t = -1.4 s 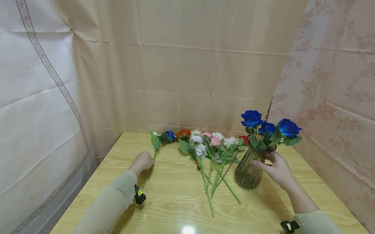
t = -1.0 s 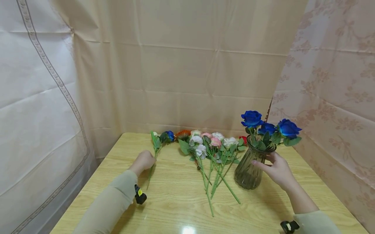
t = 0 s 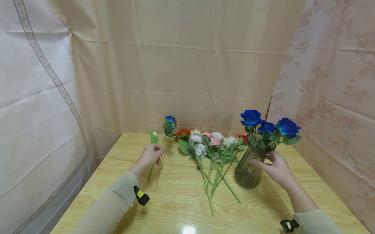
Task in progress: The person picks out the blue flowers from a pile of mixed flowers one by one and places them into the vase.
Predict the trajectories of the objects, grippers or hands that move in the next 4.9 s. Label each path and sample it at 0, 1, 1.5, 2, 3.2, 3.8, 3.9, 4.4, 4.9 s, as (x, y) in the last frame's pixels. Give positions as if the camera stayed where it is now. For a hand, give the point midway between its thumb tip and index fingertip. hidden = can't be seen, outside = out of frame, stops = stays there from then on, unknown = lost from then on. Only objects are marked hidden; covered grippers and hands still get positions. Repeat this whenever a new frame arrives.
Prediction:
blue rose: (166, 137) (167, 115) (166, 111) (168, 117) (176, 121) (180, 124) (181, 124) (186, 126) (193, 129)
left hand: (165, 150) (167, 136) (167, 136) (169, 140) (177, 144) (180, 147) (181, 147) (185, 149) (192, 152)

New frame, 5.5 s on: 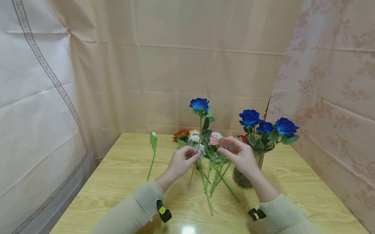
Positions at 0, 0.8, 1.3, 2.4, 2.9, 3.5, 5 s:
blue rose: (201, 131) (209, 133) (214, 135) (220, 133) (232, 123) (253, 107) (304, 78)
left hand: (199, 155) (207, 157) (211, 159) (209, 159) (208, 155) (212, 149) (228, 138)
right hand: (221, 144) (215, 145) (213, 146) (218, 143) (229, 135) (247, 121) (294, 94)

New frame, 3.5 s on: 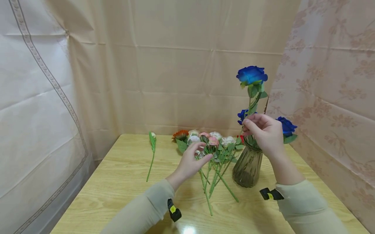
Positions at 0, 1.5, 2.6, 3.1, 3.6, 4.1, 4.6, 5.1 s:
blue rose: (251, 107) (301, 78) (297, 92) (289, 102) (280, 113) (271, 122) (253, 137) (249, 136)
left hand: (211, 150) (227, 138) (235, 141) (236, 144) (235, 147) (232, 150) (230, 152) (229, 152)
right hand: (245, 121) (292, 94) (290, 105) (281, 115) (274, 126) (267, 135) (261, 140) (263, 139)

